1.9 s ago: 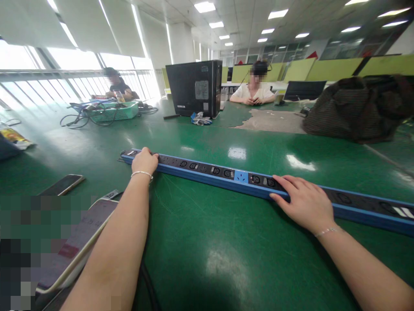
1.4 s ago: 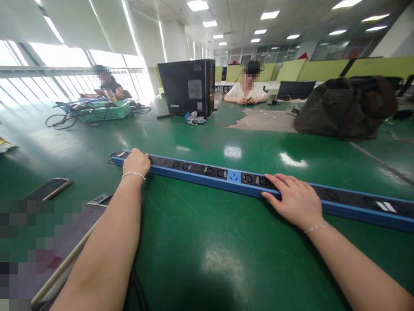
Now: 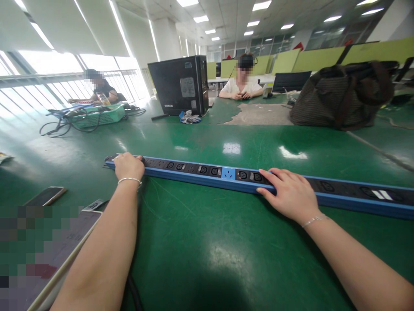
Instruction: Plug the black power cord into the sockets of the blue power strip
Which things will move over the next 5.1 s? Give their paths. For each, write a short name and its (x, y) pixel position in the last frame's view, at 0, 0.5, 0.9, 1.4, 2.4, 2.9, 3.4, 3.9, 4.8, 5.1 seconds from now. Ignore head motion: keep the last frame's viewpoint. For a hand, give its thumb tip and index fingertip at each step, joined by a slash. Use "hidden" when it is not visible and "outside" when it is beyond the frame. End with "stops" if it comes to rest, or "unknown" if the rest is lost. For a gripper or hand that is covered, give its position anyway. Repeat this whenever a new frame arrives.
black power cord with plug: (138, 158) (136, 159) (136, 158) (134, 154) (189, 163) (190, 162) (187, 163) (187, 164) (190, 165) (191, 164)
left hand: (140, 157)/(132, 158) (143, 157)/(137, 160) (143, 157)/(139, 159) (130, 149)/(129, 152) (190, 158)/(182, 164) (190, 158)/(182, 161) (186, 160)/(184, 164) (189, 160)/(185, 167) (194, 163)/(185, 164) (194, 163)/(186, 166)

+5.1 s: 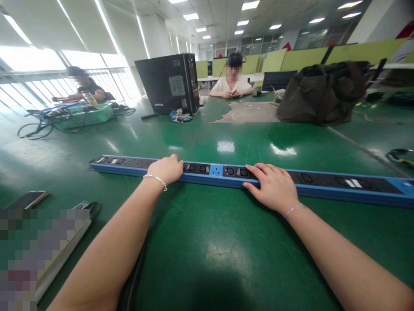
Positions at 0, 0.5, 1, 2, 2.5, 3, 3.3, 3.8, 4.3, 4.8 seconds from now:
black power cord with plug: (179, 162) (178, 162) (178, 161) (189, 162) (199, 166) (209, 171) (213, 166) (220, 165) (221, 165) (216, 168)
left hand: (182, 160)/(175, 164) (182, 161)/(174, 164) (180, 160)/(173, 164) (191, 151)/(183, 167) (201, 158)/(193, 169) (206, 172)/(206, 173) (212, 171)/(212, 169) (217, 176)/(225, 172) (204, 170)/(202, 159) (208, 177)/(203, 163)
right hand: (246, 182)/(247, 167) (245, 182)/(246, 167) (245, 182)/(247, 167) (245, 182)/(246, 167) (245, 182)/(247, 167) (253, 174)/(249, 168) (215, 168)/(212, 161) (220, 160)/(222, 154) (223, 162)/(219, 160) (214, 165)/(214, 164)

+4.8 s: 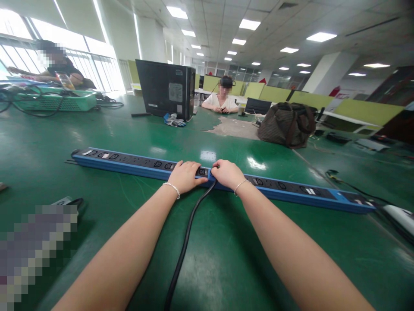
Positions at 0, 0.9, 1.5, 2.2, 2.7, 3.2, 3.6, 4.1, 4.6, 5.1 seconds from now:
black power cord with plug: (214, 172) (211, 175) (215, 173) (215, 171) (214, 171) (217, 168) (244, 157) (257, 174) (252, 176) (250, 177)
right hand: (214, 169)/(212, 169) (210, 170)/(210, 169) (210, 171)/(210, 172) (210, 172)/(211, 169) (210, 173)/(211, 168) (213, 168)/(214, 164) (247, 155)/(245, 150) (260, 174)/(256, 170) (253, 175)/(250, 173) (249, 178)/(247, 175)

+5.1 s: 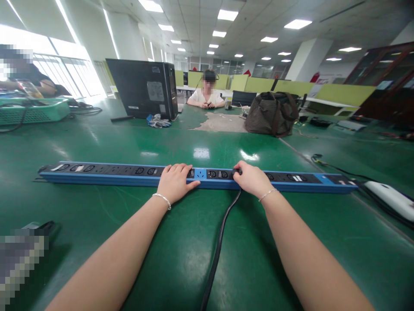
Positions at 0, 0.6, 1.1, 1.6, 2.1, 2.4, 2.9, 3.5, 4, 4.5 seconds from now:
black power cord with plug: (238, 172) (236, 171) (236, 172) (236, 172) (237, 172) (236, 171) (238, 173) (239, 172) (263, 157) (289, 166)
left hand: (198, 181)/(192, 167) (203, 178)/(193, 174) (259, 266)/(248, 265) (312, 221)/(324, 230) (211, 175)/(205, 166) (212, 183)/(202, 168) stops
right hand: (236, 173)/(235, 170) (236, 174)/(234, 170) (235, 173)/(234, 170) (236, 173)/(234, 170) (236, 172)/(234, 171) (236, 172)/(233, 170) (236, 174)/(234, 170) (236, 175)/(234, 169) (263, 157)/(262, 152) (292, 164)/(287, 162)

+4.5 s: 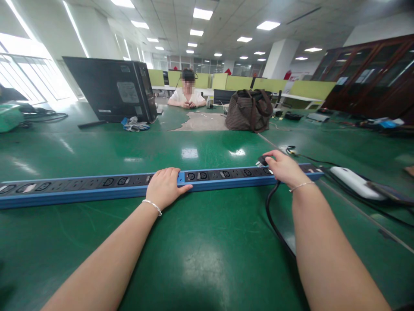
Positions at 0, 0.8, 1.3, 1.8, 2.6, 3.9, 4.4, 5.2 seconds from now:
black power cord with plug: (263, 161) (261, 168) (260, 169) (260, 170) (260, 169) (262, 169) (274, 168) (291, 167)
right hand: (266, 158)/(262, 157) (262, 166)/(260, 165) (260, 168)/(259, 167) stops

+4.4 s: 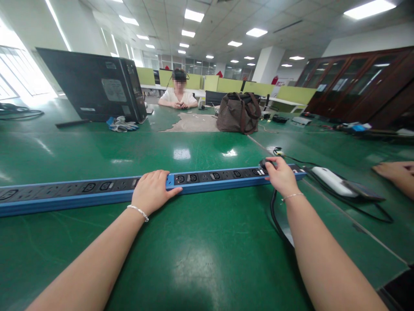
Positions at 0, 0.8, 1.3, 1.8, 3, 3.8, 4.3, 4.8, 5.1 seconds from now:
black power cord with plug: (261, 169) (278, 167) (277, 167) (276, 168) (276, 168) (278, 168) (279, 168) (296, 161) (290, 164)

